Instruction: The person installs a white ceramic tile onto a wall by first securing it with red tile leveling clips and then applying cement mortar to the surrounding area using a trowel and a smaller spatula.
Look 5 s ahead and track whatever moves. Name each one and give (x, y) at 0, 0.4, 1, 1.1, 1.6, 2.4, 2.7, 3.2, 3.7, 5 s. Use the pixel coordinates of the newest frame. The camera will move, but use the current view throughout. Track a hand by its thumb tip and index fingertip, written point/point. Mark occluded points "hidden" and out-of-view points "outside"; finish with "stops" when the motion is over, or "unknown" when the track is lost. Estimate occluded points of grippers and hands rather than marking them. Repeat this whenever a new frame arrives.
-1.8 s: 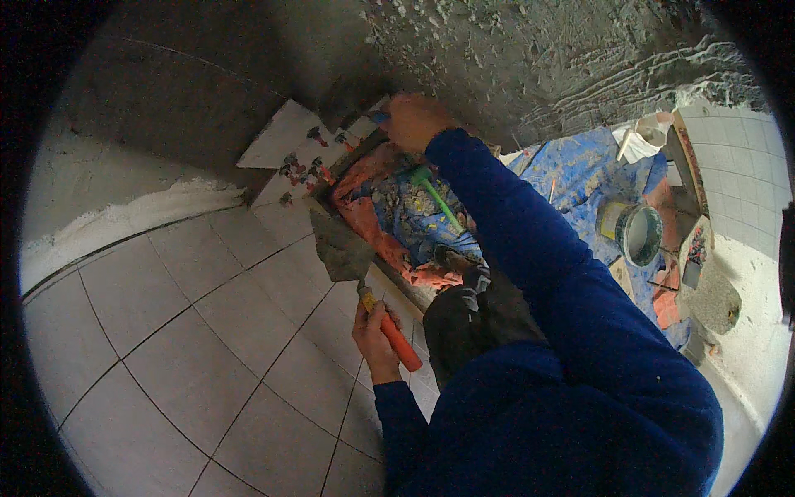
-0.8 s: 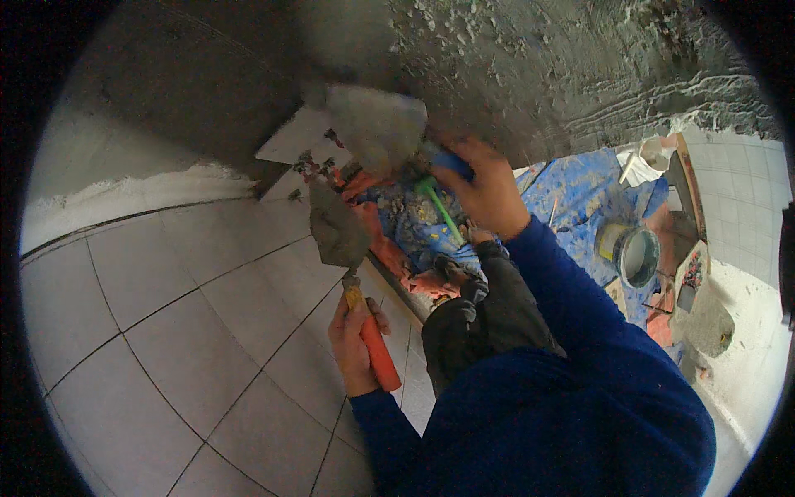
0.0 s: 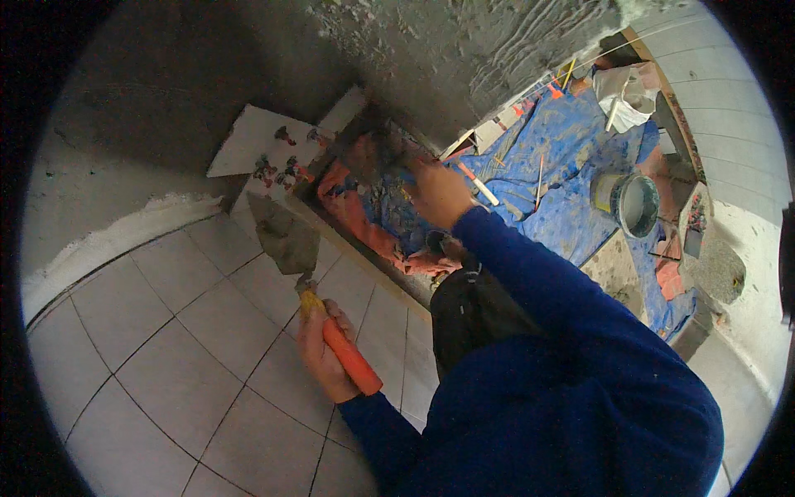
trowel with orange and yellow handle: (306, 286) (311, 288) (308, 285) (305, 284) (292, 284) (328, 323) (322, 323) (334, 321) stops
trowel with blue collar and pale handle: (407, 171) (353, 116) (341, 97) (346, 97) (424, 223) (358, 176) (320, 129) (293, 112) (272, 98) (266, 90)
left hand: (309, 311)/(314, 292) (315, 308)/(318, 289) (317, 301)/(320, 285) (316, 301)/(319, 283) (310, 303)/(301, 275) (359, 351)/(342, 320) (349, 343)/(334, 318) (356, 339)/(343, 316) (356, 337)/(342, 314) (359, 338)/(350, 315)
right hand: (411, 191)/(409, 166) (355, 134)/(365, 126) (342, 108)/(350, 101) (349, 109)/(353, 96) (436, 257)/(420, 216) (387, 187)/(335, 161) (343, 137)/(297, 115) (299, 118)/(278, 105) (287, 108)/(269, 93) (274, 96)/(281, 80)

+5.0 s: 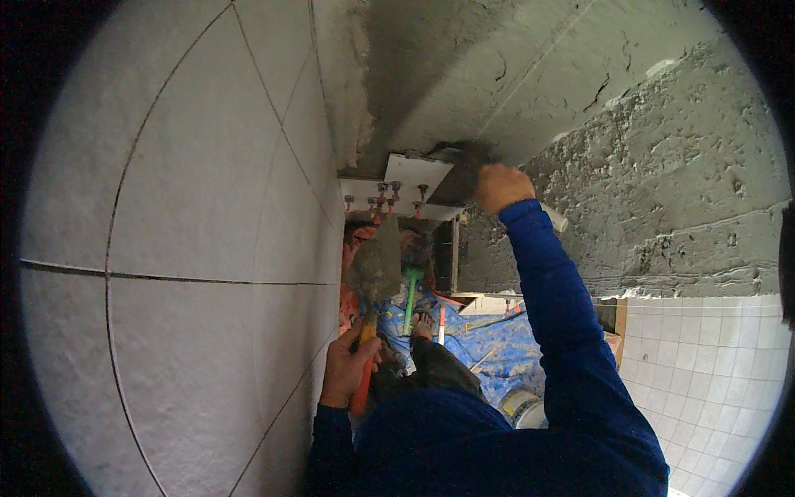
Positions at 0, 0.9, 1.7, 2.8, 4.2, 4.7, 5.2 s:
trowel with blue collar and pale handle: (479, 178) (469, 187) (463, 294) (472, 213) (463, 154) (482, 159) (447, 202)
right hand: (482, 187)/(488, 183) (471, 199)/(476, 189) (460, 309)/(461, 283) (472, 222)/(477, 199) (468, 164)/(470, 163) (478, 168)/(493, 166) (448, 219)/(453, 209)

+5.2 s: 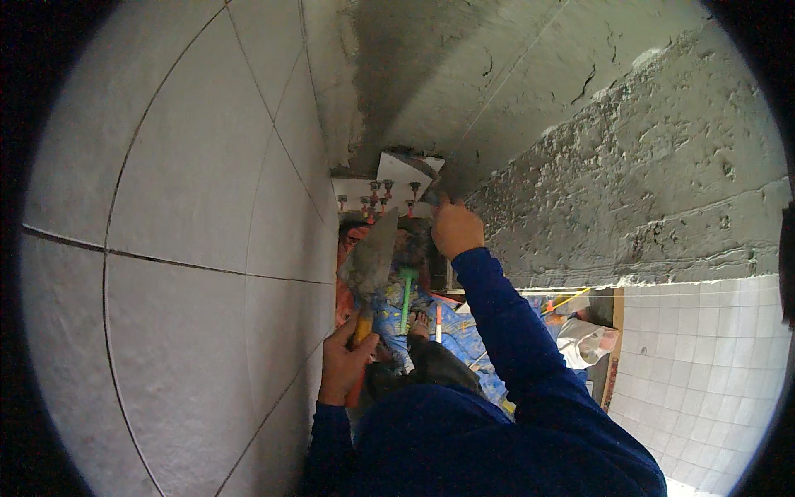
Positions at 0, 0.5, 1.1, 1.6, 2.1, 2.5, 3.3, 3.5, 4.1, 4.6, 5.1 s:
trowel with orange and yellow handle: (366, 307) (372, 306) (371, 311) (372, 312) (372, 316) (368, 311) (377, 301) (383, 303) (365, 305) (366, 309) (371, 310)
trowel with blue collar and pale handle: (439, 199) (464, 172) (455, 146) (453, 139) (457, 134) (477, 175) (462, 300) (463, 285) (454, 198) (457, 187) (467, 173)
left hand: (376, 339)/(364, 313) (380, 339)/(368, 312) (381, 339)/(373, 315) (382, 340)/(373, 315) (381, 340)/(373, 315) (377, 335)/(372, 317) (389, 340)/(373, 305) (391, 346)/(376, 306) (377, 341)/(363, 311) stops
right hand: (440, 215)/(445, 205) (465, 181)/(470, 183) (459, 156)/(463, 156) (462, 149)/(463, 148) (460, 144)/(461, 144) (481, 190)/(486, 178) (455, 311)/(456, 286) (456, 293)/(458, 270) (455, 209)/(458, 189) (451, 191)/(464, 183) (469, 183)/(474, 184)

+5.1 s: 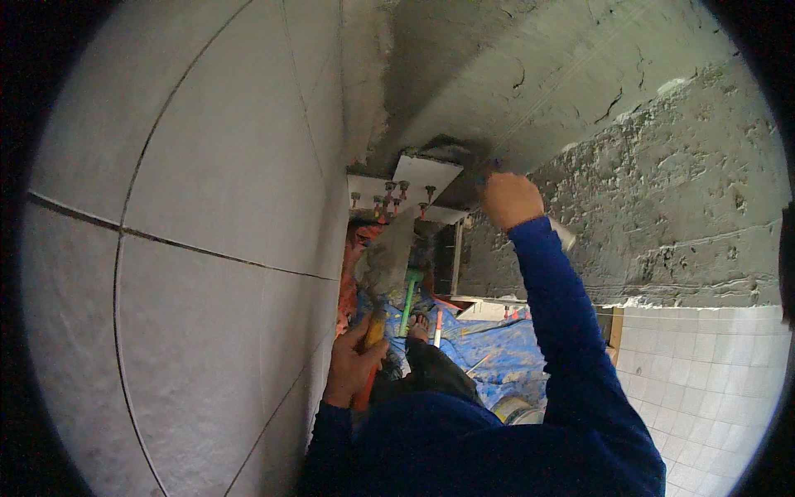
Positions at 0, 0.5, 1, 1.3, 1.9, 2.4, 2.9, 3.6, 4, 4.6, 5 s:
trowel with blue collar and pale handle: (486, 181) (464, 196) (482, 178) (472, 177) (477, 174) (486, 177) (476, 177) (480, 178) (480, 193) (456, 200) (475, 190)
right hand: (487, 192)/(492, 193) (458, 199)/(472, 199) (475, 185)/(490, 183) (472, 184)/(481, 181) (475, 179)/(485, 175) (482, 185)/(492, 182) (475, 184)/(491, 182) (473, 183)/(489, 182) (472, 199)/(488, 201) (452, 205)/(465, 208) (468, 193)/(479, 194)

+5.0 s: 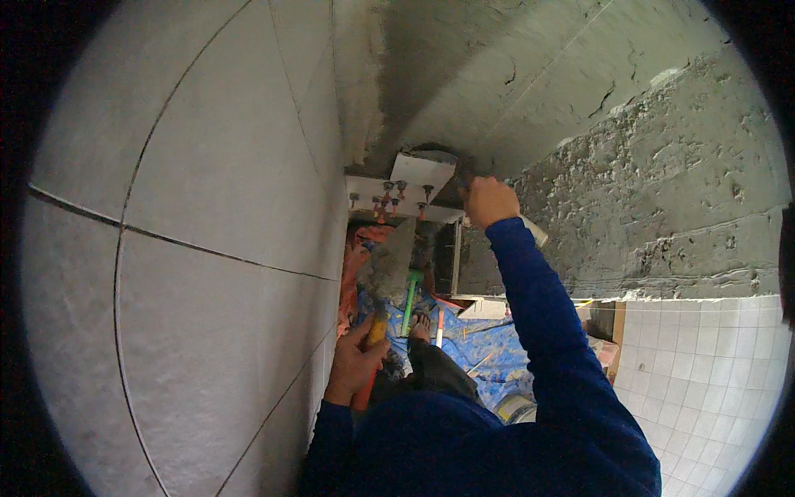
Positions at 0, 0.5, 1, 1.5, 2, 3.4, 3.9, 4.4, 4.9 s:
trowel with orange and yellow handle: (381, 309) (381, 310) (382, 309) (381, 311) (373, 309) (370, 316) (364, 324) (362, 331) (357, 342)
trowel with blue collar and pale handle: (471, 188) (471, 180) (474, 178) (471, 185) (492, 195) (466, 247) (432, 234) (419, 195) (403, 168)
left hand: (387, 344)/(379, 314) (389, 343)/(379, 314) (388, 345)/(380, 316) (388, 345)/(379, 316) (385, 339)/(378, 315) (378, 346)/(369, 322) (371, 349)/(364, 327) stops
right hand: (464, 191)/(476, 192) (465, 186)/(481, 184) (467, 184)/(484, 183) (464, 189)/(477, 186) (490, 208)/(500, 199) (459, 251)/(473, 240) (425, 235)/(436, 234) (407, 191)/(408, 193) (394, 154)/(390, 161)

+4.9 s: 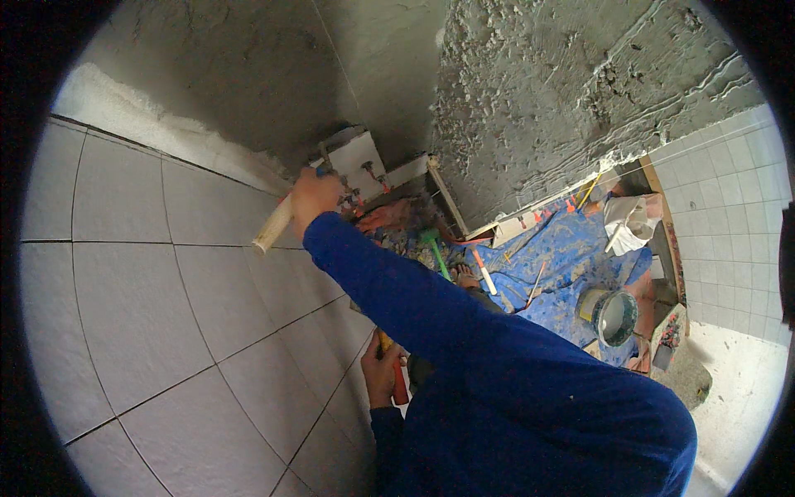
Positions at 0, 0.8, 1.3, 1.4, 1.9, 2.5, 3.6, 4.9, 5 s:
trowel with orange and yellow handle: (385, 340) (383, 345) (384, 337) (385, 338) (386, 340) (384, 353) (387, 348) (371, 318) (366, 315)
trowel with blue collar and pale handle: (322, 173) (301, 195) (318, 180) (316, 179) (311, 180) (306, 178) (312, 176) (365, 226) (412, 238)
left hand: (396, 346)/(387, 330) (394, 347)/(384, 329) (396, 344)/(384, 327) (395, 343)/(384, 326) (395, 346)/(385, 329) (390, 351)/(391, 343) (398, 349)/(395, 337) (387, 337)/(379, 319) (380, 336)/(375, 317)
right hand: (304, 169)/(308, 175) (283, 192)/(291, 189) (303, 177)/(323, 172) (303, 174)/(323, 170) (295, 180)/(304, 177) (291, 179)/(316, 169) (298, 175)/(326, 165) (356, 241)/(354, 202) (403, 257)/(396, 209)

